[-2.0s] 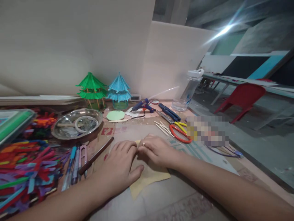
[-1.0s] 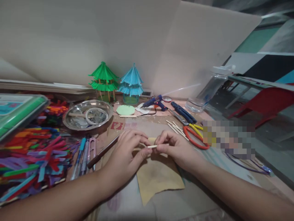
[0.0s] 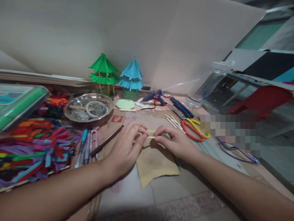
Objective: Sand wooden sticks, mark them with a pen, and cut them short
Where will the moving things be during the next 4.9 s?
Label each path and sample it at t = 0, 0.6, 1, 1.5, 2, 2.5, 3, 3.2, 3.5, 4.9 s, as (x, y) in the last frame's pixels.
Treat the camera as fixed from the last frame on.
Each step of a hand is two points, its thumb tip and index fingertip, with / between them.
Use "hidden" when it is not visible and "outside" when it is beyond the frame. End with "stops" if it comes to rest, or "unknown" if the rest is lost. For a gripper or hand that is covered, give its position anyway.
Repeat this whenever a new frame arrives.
short wooden stick: (152, 138) (130, 110) hidden hidden hidden hidden hidden hidden hidden hidden
short wooden stick: hidden hidden hidden (169, 123) (152, 140) (153, 134) (159, 128) (162, 127) (158, 135) (157, 135)
left hand: (144, 134)/(146, 135) (148, 153)/(149, 148) (146, 151)/(149, 147) (148, 150)/(150, 146) (148, 136)/(150, 137) (144, 132)/(148, 141) (150, 139)/(151, 148) (148, 143)/(150, 140) (147, 152)/(147, 139) (147, 154)/(147, 141)
right hand: (153, 136)/(154, 139) (134, 115)/(132, 116) (163, 111)/(160, 112) (170, 126)/(172, 129) (149, 146)/(152, 144) (159, 135)/(156, 134) (154, 127)/(153, 135) (155, 126)/(159, 129) (152, 138)/(152, 141) (150, 136)/(151, 143)

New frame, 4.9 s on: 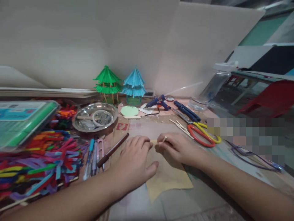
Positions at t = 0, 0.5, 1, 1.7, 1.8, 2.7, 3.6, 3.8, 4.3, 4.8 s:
short wooden stick: (164, 141) (162, 141) (161, 144) (163, 137) (164, 145) (160, 145) (164, 134) (157, 142) (156, 150) (169, 135)
left hand: (154, 161)/(153, 148) (155, 163)/(153, 148) (155, 163)/(153, 149) (156, 162)/(153, 148) (156, 163)/(153, 150) (156, 162)/(153, 150) (154, 143)/(155, 143) (152, 141)/(152, 142) (150, 140)/(151, 141) (153, 142)/(152, 149)
right hand: (156, 143)/(158, 150) (156, 141)/(158, 150) (156, 141)/(158, 150) (157, 140)/(159, 148) (156, 142)/(159, 151) (155, 146)/(158, 154) (165, 131)/(166, 134) (157, 142)/(160, 143) (153, 149)/(155, 151) (171, 128)/(168, 137)

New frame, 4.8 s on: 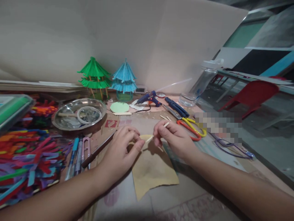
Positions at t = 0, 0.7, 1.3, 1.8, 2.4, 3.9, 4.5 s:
yellow sandpaper sheet: (153, 165) (146, 142) (147, 148) (145, 148) (146, 149) (145, 149) (144, 147)
short wooden stick: (157, 133) (152, 154) (160, 143) (156, 148) (156, 148) (152, 158) (151, 155)
left hand: (141, 140)/(140, 147) (144, 150)/(143, 142) (145, 156)/(146, 145) (145, 155)/(146, 149) (144, 156)/(145, 150) (147, 159)/(144, 152) (145, 158)/(143, 152)
right hand: (158, 125)/(156, 135) (145, 152)/(149, 163) (152, 139)/(160, 151) (149, 150)/(152, 159) (149, 152)/(151, 160) (145, 156)/(150, 164) (144, 155)/(149, 162)

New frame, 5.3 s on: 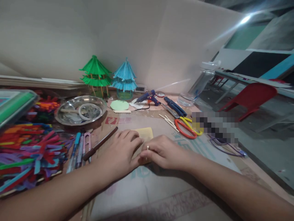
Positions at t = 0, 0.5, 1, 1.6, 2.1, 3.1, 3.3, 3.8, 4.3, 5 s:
yellow sandpaper sheet: (142, 141) (140, 143) (139, 150) (139, 150) (139, 150) (140, 144) (140, 145) (141, 142) (141, 142) (143, 149)
short wooden stick: (147, 150) (149, 145) (149, 128) (142, 143) (141, 142) (149, 143) (150, 142) (147, 149) (148, 149) (158, 124)
left hand: (142, 153)/(141, 148) (139, 152)/(141, 148) (142, 141)/(141, 141) (140, 136)/(140, 141) (136, 133)/(136, 135) (140, 147)/(141, 143) (141, 146)/(140, 144) (140, 148)/(139, 147) (141, 148)/(139, 148) (138, 152)/(146, 145)
right hand: (141, 149)/(146, 157) (141, 147)/(147, 156) (151, 124)/(153, 129) (138, 147)/(138, 153) (138, 145)/(134, 143) (144, 140)/(147, 150) (144, 140)/(147, 150) (140, 149)/(145, 157) (142, 145)/(148, 153) (156, 119)/(156, 127)

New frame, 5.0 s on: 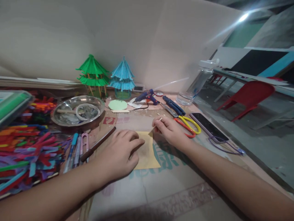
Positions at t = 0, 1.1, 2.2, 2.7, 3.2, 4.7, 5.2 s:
short wooden stick: (156, 125) (151, 130) (149, 129) (150, 131) (150, 133) (153, 132) (149, 133)
left hand: (136, 152)/(144, 146) (142, 153)/(145, 143) (141, 154)/(144, 144) (141, 154)/(144, 144) (141, 154)/(144, 144) (145, 153)/(146, 143) (144, 153)/(145, 143)
right hand: (154, 119)/(154, 128) (146, 129)/(147, 135) stops

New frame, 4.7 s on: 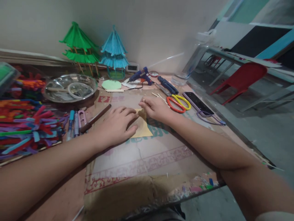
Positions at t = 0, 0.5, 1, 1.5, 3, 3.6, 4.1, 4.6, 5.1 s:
short wooden stick: (143, 104) (140, 105) (141, 105) (149, 98) (137, 95) (106, 90) (108, 93) stops
short wooden stick: hidden hidden hidden hidden hidden hidden hidden (158, 101) (145, 103)
left hand: (137, 125)/(138, 118) (136, 125)/(138, 118) (137, 124)/(138, 118) (136, 126)/(137, 117) (129, 111)/(132, 115) (132, 121)/(132, 123) (135, 120)/(135, 121) (135, 120)/(135, 121) (134, 118)/(134, 119)
right hand: (137, 104)/(139, 109) (136, 106)/(138, 111) (137, 105)/(140, 110) (144, 96)/(145, 106) (136, 101)/(139, 102) (110, 92)/(109, 91) (155, 107)/(156, 103) (166, 102)/(162, 102) (155, 103)/(148, 105)

